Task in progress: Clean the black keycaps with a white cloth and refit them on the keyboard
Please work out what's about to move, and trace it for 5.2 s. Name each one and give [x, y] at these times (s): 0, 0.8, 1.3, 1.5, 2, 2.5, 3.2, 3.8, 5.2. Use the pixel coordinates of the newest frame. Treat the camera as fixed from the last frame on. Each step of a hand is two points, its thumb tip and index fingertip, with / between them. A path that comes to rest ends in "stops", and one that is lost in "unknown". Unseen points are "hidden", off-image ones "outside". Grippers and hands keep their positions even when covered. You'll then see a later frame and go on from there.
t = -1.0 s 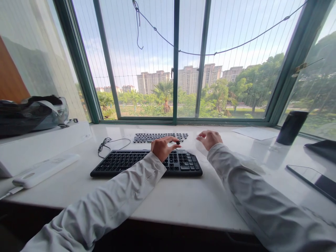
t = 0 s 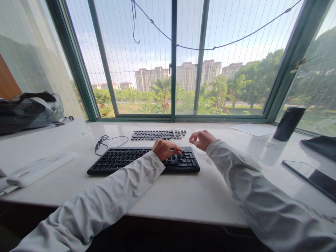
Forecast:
left hand: [182, 153]/[182, 151] [182, 152]/[179, 151] [182, 155]/[183, 154] [182, 156]/[184, 155] [182, 157]/[184, 156] [182, 157]/[184, 156] [178, 159]/[184, 157] [179, 160]/[182, 158] [176, 147]/[176, 147]
right hand: [190, 142]/[190, 142] [183, 153]/[181, 151] [184, 155]/[184, 153] [184, 156]/[184, 155] [185, 157]/[184, 155] [185, 158]/[184, 155] [184, 158]/[185, 156] [184, 158]/[185, 156] [184, 155]/[185, 154]

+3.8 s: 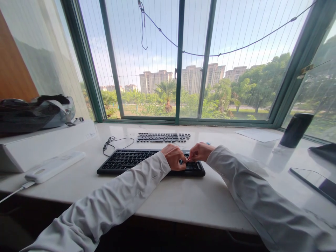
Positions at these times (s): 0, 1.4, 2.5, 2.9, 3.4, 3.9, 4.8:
black keycap: hidden hidden [191, 135] [188, 135] [182, 147] [182, 147] [185, 146]
left hand: [185, 163]/[188, 162] [182, 151]/[181, 151] [181, 150]/[179, 151] [182, 147]/[182, 142] [185, 151]/[186, 146] [183, 149]/[183, 145] [185, 148]/[185, 144]
right hand: [189, 162]/[190, 160] [189, 158]/[190, 157] [191, 135]/[192, 135] [189, 135]/[190, 135] [185, 149]/[186, 150] [205, 149]/[210, 145] [187, 141]/[185, 143]

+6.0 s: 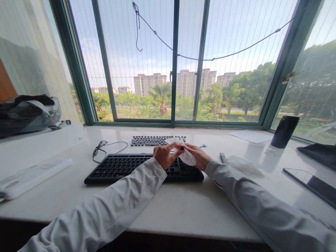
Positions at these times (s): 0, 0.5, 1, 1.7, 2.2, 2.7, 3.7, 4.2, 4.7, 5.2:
right hand: [184, 146]/[181, 145] [183, 148]/[183, 146] [185, 145]/[182, 143] [185, 145]/[188, 145] [185, 145]/[186, 143] [186, 145]/[188, 143] [185, 147]/[184, 144] [184, 147]/[188, 147] [186, 146]/[192, 147] [184, 146]/[186, 147]

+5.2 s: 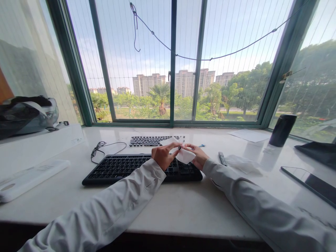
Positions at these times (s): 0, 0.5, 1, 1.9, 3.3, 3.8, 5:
black keycap: [180, 148] [179, 148] [179, 148] [179, 148] [181, 149] [182, 157] [183, 161]
left hand: [180, 150]/[180, 144] [181, 150]/[180, 143] [181, 150]/[180, 143] [183, 151]/[179, 140] [182, 152]/[184, 139] [183, 157]/[183, 156] [178, 162]/[184, 160]
right hand: [183, 146]/[185, 147] [183, 147]/[186, 147] [183, 147]/[188, 148] [184, 148]/[192, 149] [183, 151]/[181, 146] [184, 158]/[182, 156] [185, 161]/[183, 159]

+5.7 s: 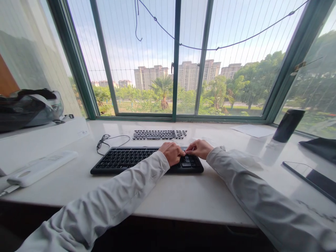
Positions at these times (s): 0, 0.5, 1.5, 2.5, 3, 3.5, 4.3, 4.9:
black keycap: hidden hidden hidden hidden hidden hidden [189, 129] [179, 135]
left hand: [182, 155]/[186, 155] [182, 156]/[185, 157] [181, 157]/[180, 158] [176, 147]/[180, 146] [176, 147]/[178, 146] [173, 147]/[172, 148] [174, 147]/[173, 149] [179, 142]/[178, 131]
right hand: [186, 153]/[186, 152] [186, 153]/[185, 153] [188, 152]/[187, 154] [187, 153]/[186, 153] [192, 142]/[191, 143] [191, 134]/[192, 133] [188, 130]/[190, 129] [179, 137]/[180, 136]

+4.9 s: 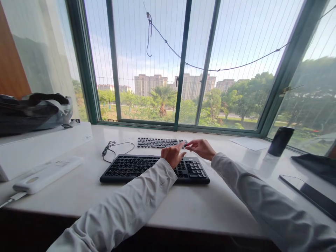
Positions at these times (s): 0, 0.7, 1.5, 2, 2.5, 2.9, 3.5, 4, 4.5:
white cloth: hidden [204, 160] [191, 156] [193, 155] [191, 158] [191, 158] [190, 160] [190, 161] [188, 162]
black keycap: [185, 146] [187, 150] [187, 151] [188, 151] [188, 150] [188, 150] [188, 150] [189, 150] [188, 152]
left hand: [186, 153]/[185, 142] [188, 153]/[187, 149] [188, 155]/[189, 148] [193, 154]/[189, 147] [190, 152]/[188, 148] stops
right hand: [187, 148]/[186, 146] [203, 156]/[204, 156] [189, 153]/[191, 154] [191, 152]/[189, 151] [192, 150]/[186, 153] [192, 151]/[193, 155] [191, 152]/[188, 152] stops

